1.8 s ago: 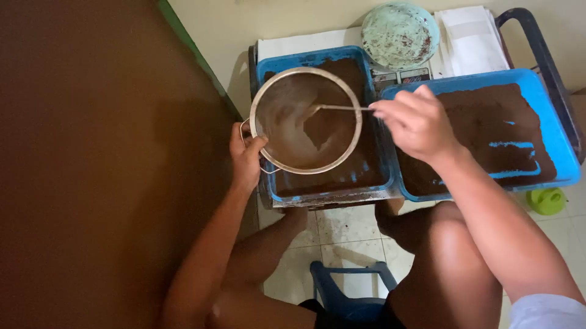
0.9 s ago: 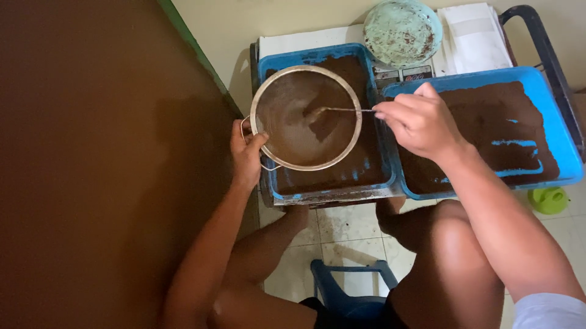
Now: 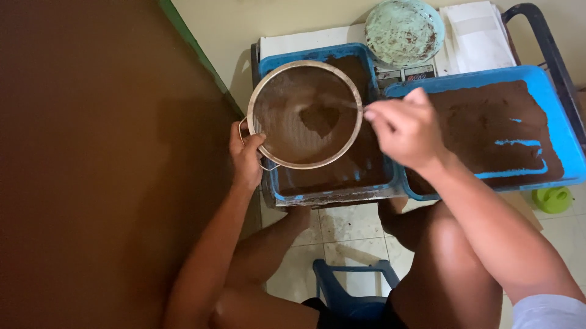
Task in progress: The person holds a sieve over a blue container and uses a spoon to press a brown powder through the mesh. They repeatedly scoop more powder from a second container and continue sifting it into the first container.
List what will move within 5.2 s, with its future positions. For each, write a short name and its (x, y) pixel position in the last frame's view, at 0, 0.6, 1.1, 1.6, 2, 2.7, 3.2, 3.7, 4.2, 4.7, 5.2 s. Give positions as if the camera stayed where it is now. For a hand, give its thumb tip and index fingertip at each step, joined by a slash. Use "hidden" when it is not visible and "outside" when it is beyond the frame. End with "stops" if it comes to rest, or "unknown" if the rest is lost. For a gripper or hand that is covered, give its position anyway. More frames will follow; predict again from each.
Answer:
metal spoon: (342, 103) (341, 82) (345, 75) (339, 92) (330, 102) (341, 115) (341, 110) (332, 117) (333, 111) (334, 120) (340, 103)
right hand: (371, 112)/(368, 114) (382, 98)/(374, 91) (385, 96)/(375, 92) (373, 97)/(367, 92) (362, 112)/(357, 111) (368, 113)/(366, 121) (367, 107)/(365, 109) (351, 119)/(353, 120) (359, 120)/(363, 125) (367, 121)/(367, 121) (375, 112)/(364, 106)

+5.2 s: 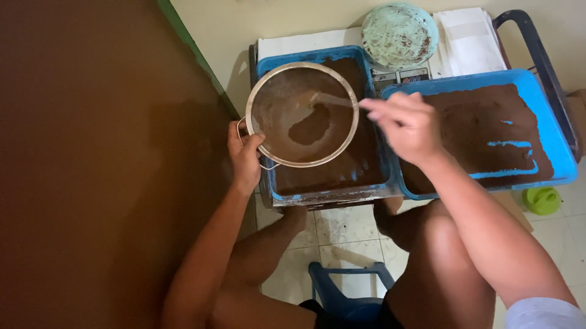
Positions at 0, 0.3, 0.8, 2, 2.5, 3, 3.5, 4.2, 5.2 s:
metal spoon: (339, 101) (338, 91) (338, 111) (342, 108) (346, 114) (351, 94) (345, 108) (348, 96) (356, 97)
right hand: (373, 110)/(363, 104) (378, 100)/(371, 93) (369, 112)/(363, 106) (381, 109)/(371, 106) (377, 114)/(375, 112) (389, 101)/(379, 98) (376, 106)/(373, 108) (388, 98)/(382, 103) (398, 98)/(388, 100)

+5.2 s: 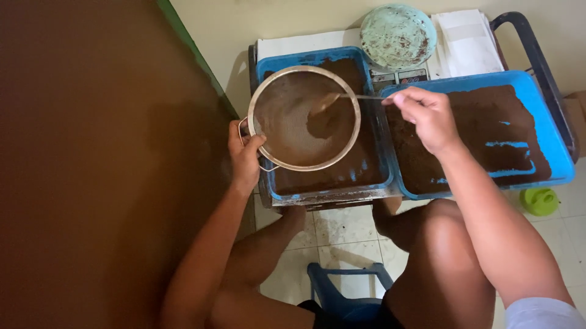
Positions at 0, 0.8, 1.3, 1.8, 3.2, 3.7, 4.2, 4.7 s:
round metal mesh sieve: (304, 118) (302, 118) (303, 120) (301, 119) (302, 118) (298, 112) (298, 110) (301, 104)
metal spoon: (355, 97) (356, 102) (353, 111) (354, 112) (343, 129) (352, 90) (396, 66) (369, 100)
right hand: (397, 98)/(387, 100) (389, 101)/(386, 102) (386, 108)/(383, 109) (384, 111)/(383, 109) (369, 123)/(363, 131) (377, 111)/(373, 115) (404, 98)/(390, 96) (382, 119)/(370, 119)

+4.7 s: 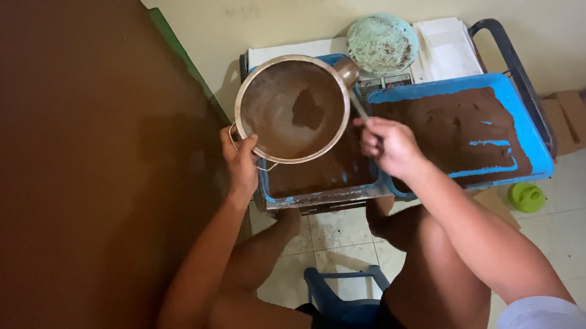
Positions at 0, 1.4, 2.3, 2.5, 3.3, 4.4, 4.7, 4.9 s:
round metal mesh sieve: (292, 109) (302, 116) (305, 121) (305, 120) (308, 123) (315, 125) (314, 124) (310, 126)
metal spoon: (356, 103) (346, 99) (345, 124) (349, 108) (349, 112) (350, 96) (354, 89) (342, 109)
left hand: (255, 136)/(239, 127) (263, 141)/(249, 132) (268, 142)/(254, 134) (267, 142)/(254, 133) (270, 143)/(256, 134) stops
right hand: (370, 121)/(359, 122) (382, 112)/(372, 105) (376, 123)/(370, 118) (385, 113)/(380, 106) (381, 114)/(375, 109) (385, 106)/(375, 98) (390, 102)/(382, 96) (379, 114)/(371, 109)

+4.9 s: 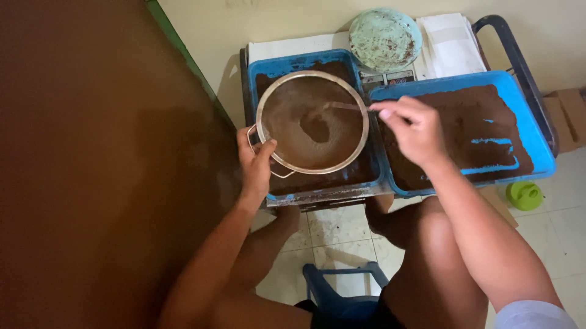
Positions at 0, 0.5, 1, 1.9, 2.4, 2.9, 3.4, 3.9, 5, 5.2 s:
round metal mesh sieve: (312, 122) (315, 126) (309, 122) (314, 126) (316, 128) (320, 128) (323, 130) (322, 131) (322, 127) (317, 126)
metal spoon: (346, 106) (361, 94) (373, 101) (361, 104) (367, 117) (370, 118) (366, 113) (364, 116) (376, 102) (348, 127)
left hand: (274, 142)/(260, 130) (272, 147)/(258, 136) (270, 147)/(252, 133) (274, 149)/(257, 136) (274, 149)/(258, 136) (274, 151)/(258, 137) (279, 152)/(264, 138) (281, 153)/(264, 140) (282, 151)/(264, 137) (277, 148)/(260, 134)
right hand: (383, 111)/(375, 106) (401, 104)/(392, 97) (410, 98)/(404, 96) (416, 91)/(394, 87) (408, 87)/(393, 94) (404, 90)/(396, 98) (406, 85)/(397, 95) (398, 92)/(394, 100) (418, 83)/(398, 91) (381, 103)/(366, 113)

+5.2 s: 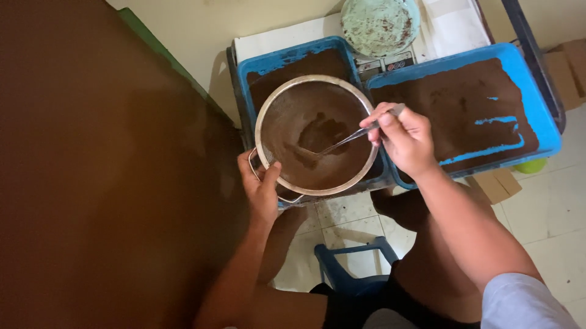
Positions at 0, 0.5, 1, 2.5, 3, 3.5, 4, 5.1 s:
metal spoon: (349, 139) (367, 119) (377, 107) (366, 138) (371, 116) (369, 125) (359, 145) (357, 141)
right hand: (382, 114)/(366, 123) (392, 104)/(379, 115) (425, 92)/(407, 97) (386, 130)/(370, 136) (417, 109)/(392, 111) (400, 111)/(383, 117) (391, 124)/(370, 132) (376, 126)/(361, 134)

